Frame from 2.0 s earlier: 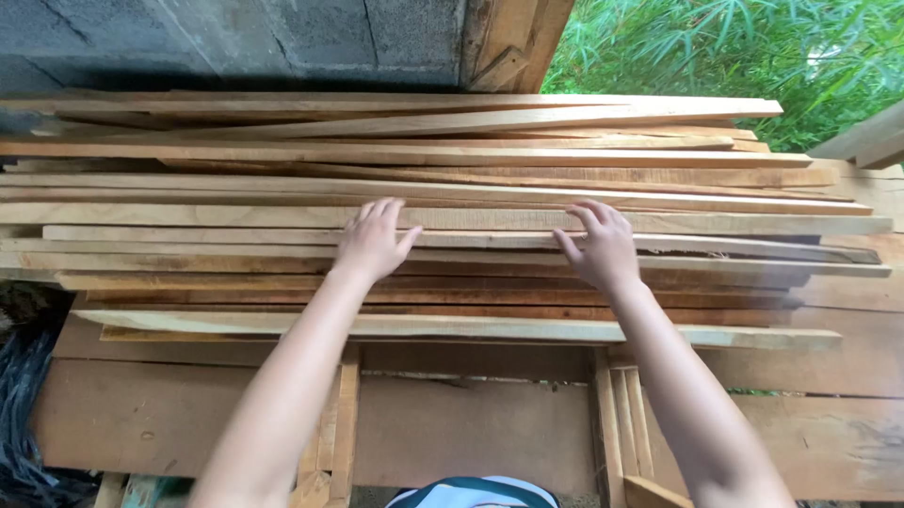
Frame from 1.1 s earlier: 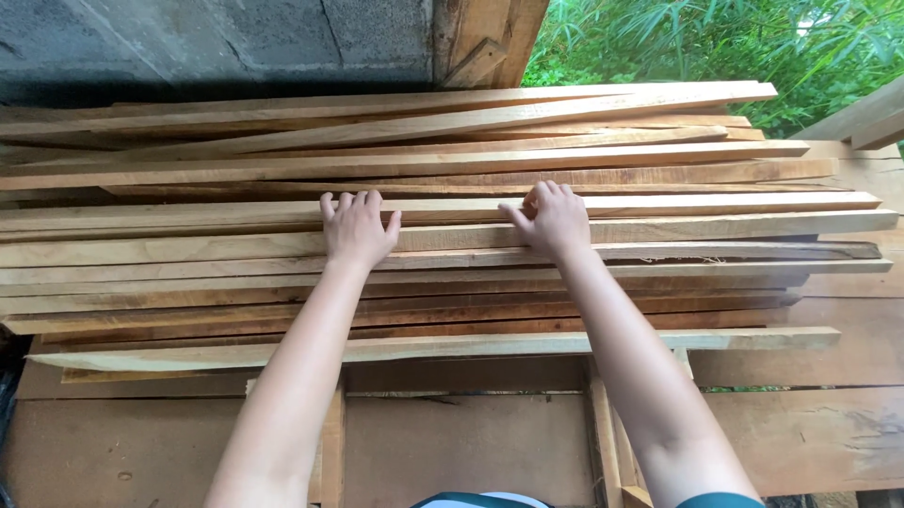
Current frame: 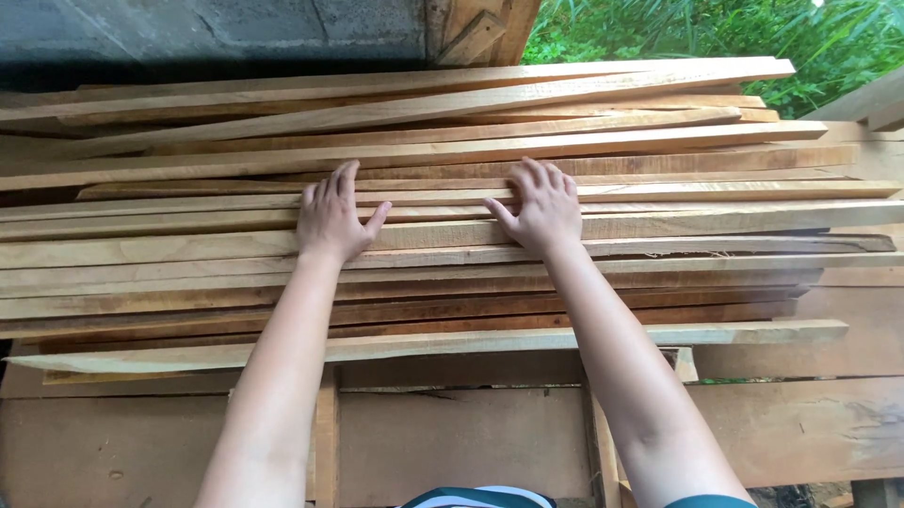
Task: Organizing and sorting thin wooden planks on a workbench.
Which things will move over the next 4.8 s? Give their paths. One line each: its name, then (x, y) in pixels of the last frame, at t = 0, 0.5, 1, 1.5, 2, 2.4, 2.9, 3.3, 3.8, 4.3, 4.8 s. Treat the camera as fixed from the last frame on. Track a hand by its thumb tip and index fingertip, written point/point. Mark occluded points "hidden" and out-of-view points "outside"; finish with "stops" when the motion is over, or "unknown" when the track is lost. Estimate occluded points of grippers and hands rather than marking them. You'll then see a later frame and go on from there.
thin brown plank with slanted ends: (463, 183) (453, 183) (449, 195) (436, 266) (439, 253) (441, 257) (453, 308) (448, 335) (404, 426) (413, 413) (439, 388)
left hand: (386, 210)/(356, 165) (396, 205)/(361, 181) (394, 223)/(360, 193) (381, 280)/(353, 251) (381, 263)/(345, 241) (384, 269)/(352, 246) (381, 317)/(353, 304) (367, 345)/(343, 314) (413, 432)/(401, 398) (396, 425)/(391, 400) (394, 397)/(383, 376)
right hand: (486, 203)/(511, 172) (479, 210)/(509, 180) (479, 220)/(515, 182) (505, 273)/(502, 231) (505, 266)/(513, 233) (502, 276)/(517, 244) (500, 319)/(510, 295) (510, 342)/(518, 308) (498, 428)/(502, 389) (497, 415)/(497, 387) (493, 396)/(498, 375)

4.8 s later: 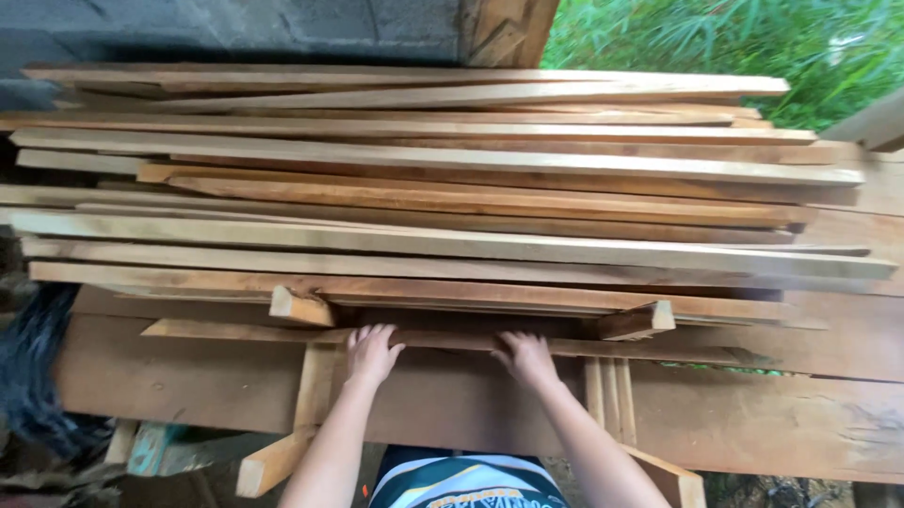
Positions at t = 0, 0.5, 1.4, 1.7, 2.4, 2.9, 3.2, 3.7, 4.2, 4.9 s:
thin brown plank with slanted ends: (445, 340) (439, 337) (431, 423) (435, 407) (435, 425) (438, 426) (439, 425) (434, 418) (433, 420) (436, 426)
left hand: (403, 347)/(394, 328) (402, 348)/(395, 329) (386, 428)/(380, 406) (387, 418)/(381, 405) (410, 409)/(391, 426) (404, 400)/(390, 421) (405, 399)/(390, 421) (404, 418)/(402, 412) (404, 426)/(400, 415) (389, 299)/(386, 274)
right hand: (494, 356)/(501, 338) (488, 352)/(501, 334) (479, 434)/(491, 423) (480, 429)/(492, 409) (473, 437)/(491, 425) (470, 439)/(498, 428) (471, 440)/(499, 430) (482, 430)/(491, 412) (483, 437)/(495, 416) (514, 310)/(526, 283)

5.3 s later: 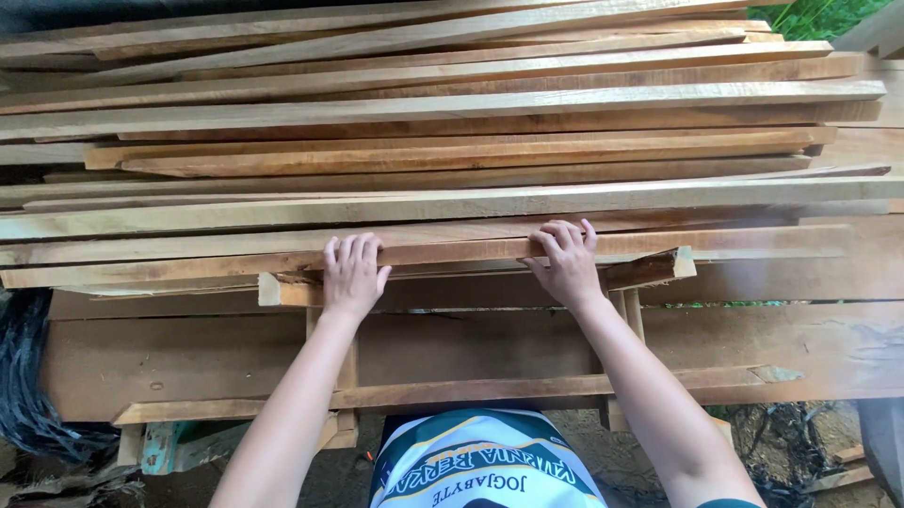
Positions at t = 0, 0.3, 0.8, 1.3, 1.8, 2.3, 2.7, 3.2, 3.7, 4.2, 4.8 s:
long reddish square-ended plank: (431, 253) (451, 244) (464, 298) (448, 338) (446, 349) (445, 373) (449, 373) (447, 375) (446, 377) (447, 373) (453, 373)
left hand: (386, 267)/(379, 247) (390, 267)/(386, 237) (442, 313)/(439, 282) (440, 355)/(440, 332) (436, 376)/(424, 340) (434, 400)/(420, 371) (436, 402)/(415, 373) (433, 402)/(415, 372) (435, 404)/(412, 379) (439, 400)/(414, 368) (433, 398)/(414, 368)
right hand: (528, 262)/(530, 236) (543, 252)/(545, 222) (520, 316)/(537, 281) (490, 354)/(498, 331) (485, 356)/(499, 340) (480, 383)/(496, 368) (476, 386)/(495, 370) (479, 387)/(487, 367) (474, 394)/(501, 379) (480, 384)/(502, 365) (485, 381)/(498, 368)

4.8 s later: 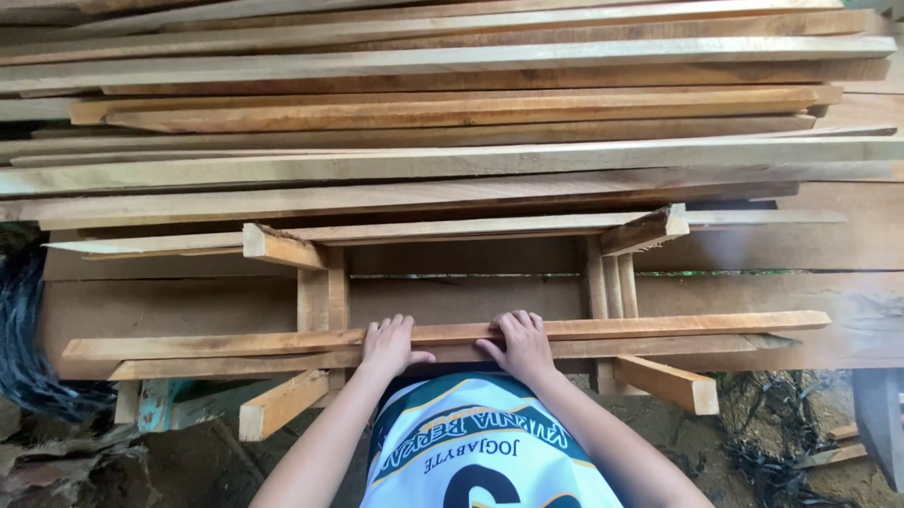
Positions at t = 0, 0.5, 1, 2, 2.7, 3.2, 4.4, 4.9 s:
orange plank with one pointed end: (469, 111) (469, 111) (469, 111) (465, 214) (453, 275) (465, 313) (458, 321) (460, 320)
left hand: (429, 360)/(411, 331) (432, 363)/(408, 336) (410, 227)/(408, 231) (391, 230)/(362, 186) (413, 292)/(403, 269) (417, 338)/(404, 306) (438, 370)/(436, 338) (438, 368)/(437, 338)
right hand: (481, 343)/(494, 330) (467, 340)/(491, 332) (509, 216)/(514, 209) (542, 212)/(548, 183) (502, 285)/(511, 262) (502, 314)/(507, 300) (471, 325)/(477, 312) (467, 329)/(477, 310)

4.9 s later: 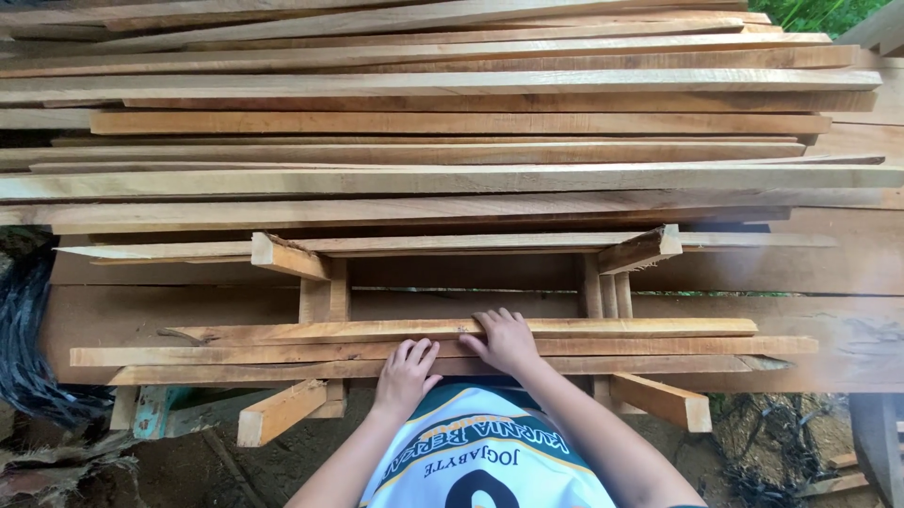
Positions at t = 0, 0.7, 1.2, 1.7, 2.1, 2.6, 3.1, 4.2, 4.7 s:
golden-orange thin plank: (459, 123) (459, 123) (459, 123) (459, 123) (459, 123) (459, 123) (451, 134) (460, 285) (451, 285)
left hand: (437, 377)/(435, 347) (437, 374)/(433, 341) (437, 381)/(431, 322) (436, 374)/(430, 323) (464, 309)/(456, 298) (423, 169)/(403, 125) (422, 174)/(404, 140) (416, 307)/(408, 293) (408, 301)/(395, 283)
right hand: (466, 338)/(476, 319) (451, 337)/(482, 325) (451, 348)/(478, 337) (450, 348)/(478, 336) (475, 303)/(476, 295) (504, 165)/(533, 118) (505, 168)/(532, 127) (519, 312)/(521, 292) (492, 299)/(501, 282)

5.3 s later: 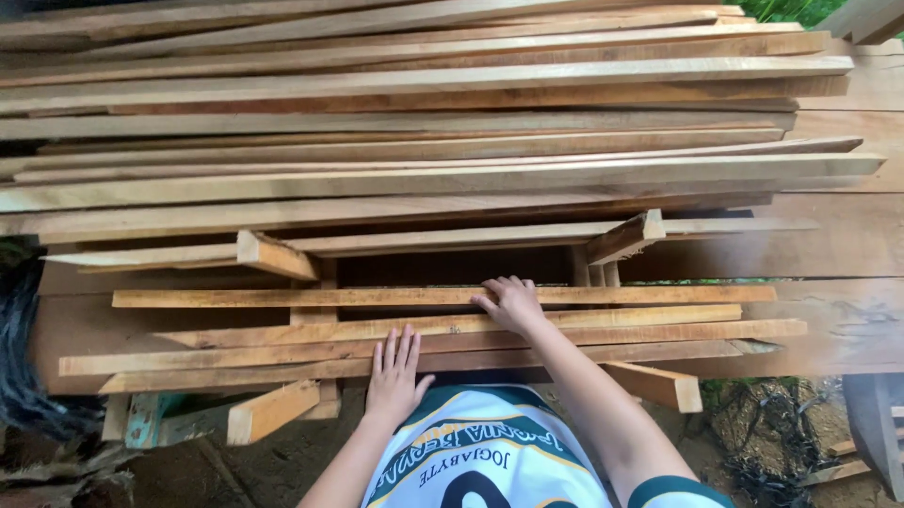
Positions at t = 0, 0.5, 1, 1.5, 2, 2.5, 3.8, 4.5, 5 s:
golden-orange thin plank: (445, 296) (437, 305) (444, 304) (443, 307) (444, 309) (444, 308) (444, 314) stops
right hand: (474, 298)/(487, 288) (471, 304)/(486, 294) (471, 309)/(487, 294) (471, 314)/(485, 297) (471, 312)/(495, 300) (469, 317)/(482, 300) (435, 327)/(452, 308) (437, 325)/(437, 304) (438, 329)/(441, 303)

